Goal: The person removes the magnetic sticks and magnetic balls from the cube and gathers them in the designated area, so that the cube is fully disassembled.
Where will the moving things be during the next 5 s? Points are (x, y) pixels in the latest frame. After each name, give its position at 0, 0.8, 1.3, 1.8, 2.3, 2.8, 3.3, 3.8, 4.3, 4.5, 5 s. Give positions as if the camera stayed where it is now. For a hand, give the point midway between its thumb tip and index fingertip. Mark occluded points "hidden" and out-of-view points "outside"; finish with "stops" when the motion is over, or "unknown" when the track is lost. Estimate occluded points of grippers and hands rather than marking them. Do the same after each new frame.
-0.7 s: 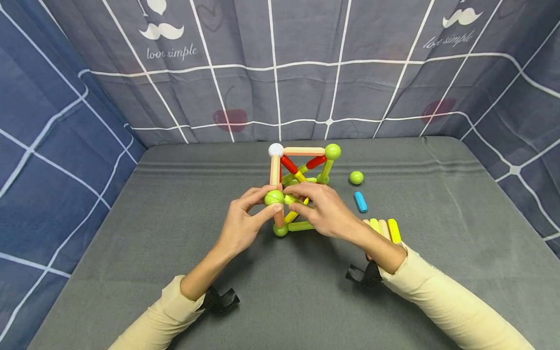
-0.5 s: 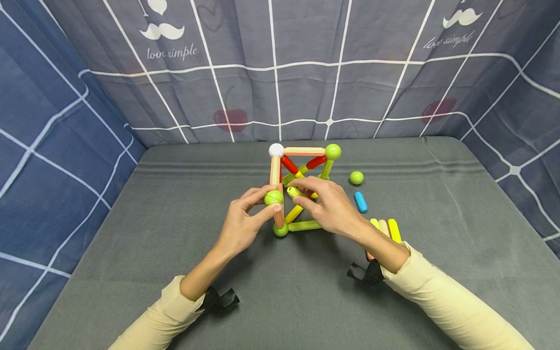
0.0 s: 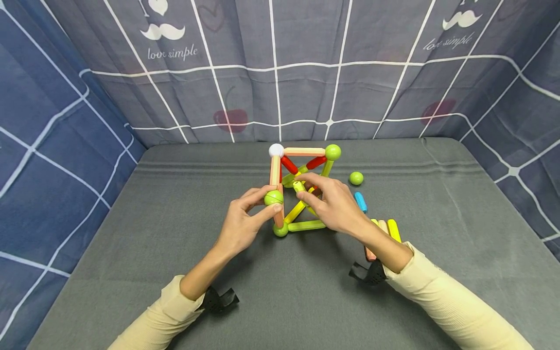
short light green magnetic stick: (300, 189) (333, 195) (366, 193) (370, 201) stops
long yellow magnetic stick: (312, 210) (312, 210) (312, 210) (312, 210) (312, 210) (312, 210) (316, 214) (320, 208) (328, 207) (331, 210) (337, 214)
right hand: (294, 188) (328, 190) (362, 188) (368, 194) (367, 194) (339, 205) (316, 220) (319, 217) (326, 217) (330, 221) (332, 213)

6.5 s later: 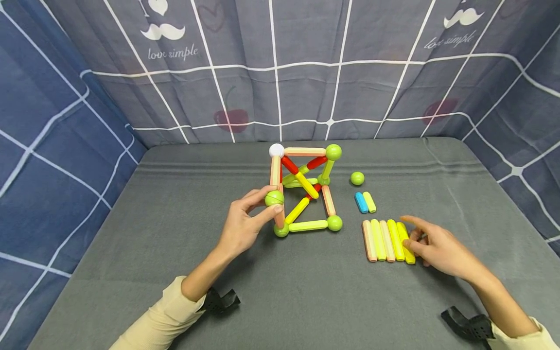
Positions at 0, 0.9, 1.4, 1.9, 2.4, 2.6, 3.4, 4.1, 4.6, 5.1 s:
long yellow magnetic stick: (306, 185) (306, 185) (306, 185) (306, 185) (306, 185) (305, 185) (309, 197) (334, 204) (383, 214) (411, 229)
right hand: (402, 231) (404, 227) (361, 208) (309, 191) (305, 187) (304, 189) (309, 199) (331, 202) (378, 208) (407, 221)

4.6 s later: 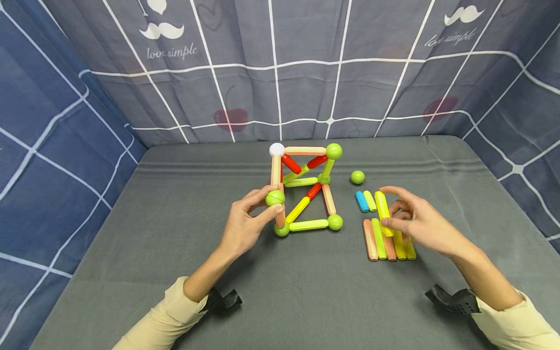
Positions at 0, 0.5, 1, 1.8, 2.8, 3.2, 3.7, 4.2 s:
long yellow magnetic stick: (384, 214) (412, 228) (416, 236) (416, 239) (412, 235) stops
right hand: (379, 207) (408, 220) (409, 227) (411, 226) (306, 178) (291, 173) stops

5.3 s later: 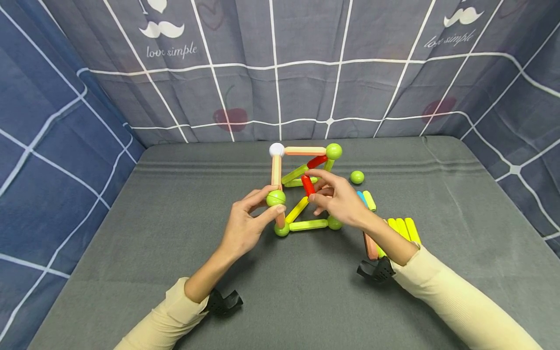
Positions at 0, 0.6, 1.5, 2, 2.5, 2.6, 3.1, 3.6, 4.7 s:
short red magnetic stick: (308, 186) (352, 193) (376, 197) stops
magnetic stick and ball cube frame: (304, 189) (305, 189) (305, 189) (305, 189) (305, 189) (305, 189) (300, 193) (300, 193) (294, 201)
green magnetic ball: (276, 198) (276, 198) (276, 198) (276, 198) (276, 199) (276, 199) (285, 208) (285, 209) (323, 223)
long peach magnetic stick: (281, 218) (281, 218) (281, 218) (281, 218) (281, 218) (281, 218) (287, 226) (287, 227) (320, 239)
left hand: (280, 198) (279, 198) (280, 199) (279, 199) (280, 199) (280, 199) (283, 202) (276, 175) (266, 191)
right hand: (305, 186) (349, 193) (374, 198) (372, 195) (329, 224) (328, 224) (329, 220) (330, 220) (329, 199)

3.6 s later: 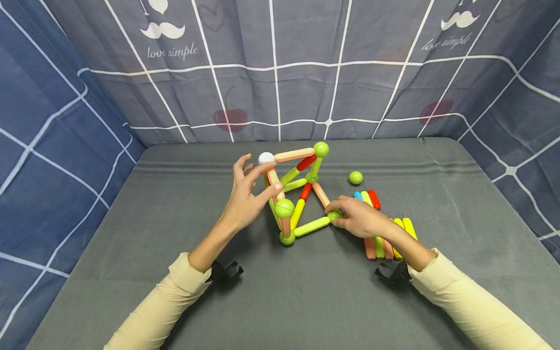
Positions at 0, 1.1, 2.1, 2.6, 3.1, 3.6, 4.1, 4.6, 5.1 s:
magnetic stick and ball cube frame: (299, 193) (294, 201) (298, 208) stops
green magnetic ball: (284, 208) (322, 222) (335, 222) (335, 215) (335, 215) (348, 200) (365, 175) (372, 175) (370, 177)
long peach magnetic stick: (286, 227) (319, 238) (332, 226) stops
left hand: (275, 175) (266, 191) (272, 206) stops
right hand: (329, 220) (328, 199) (326, 219) (323, 220) (324, 220) (340, 202) (360, 174) (370, 172) (368, 175)

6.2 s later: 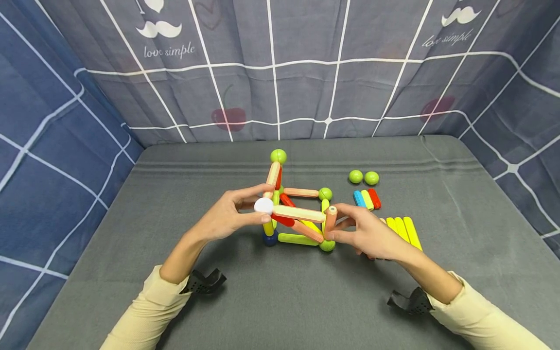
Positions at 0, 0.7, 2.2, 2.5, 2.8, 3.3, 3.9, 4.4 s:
long peach magnetic stick: (330, 223) (330, 225) (424, 234) stops
right hand: (326, 233) (326, 235) (417, 223) (416, 224) (415, 226) (410, 218) (337, 216) (302, 223)

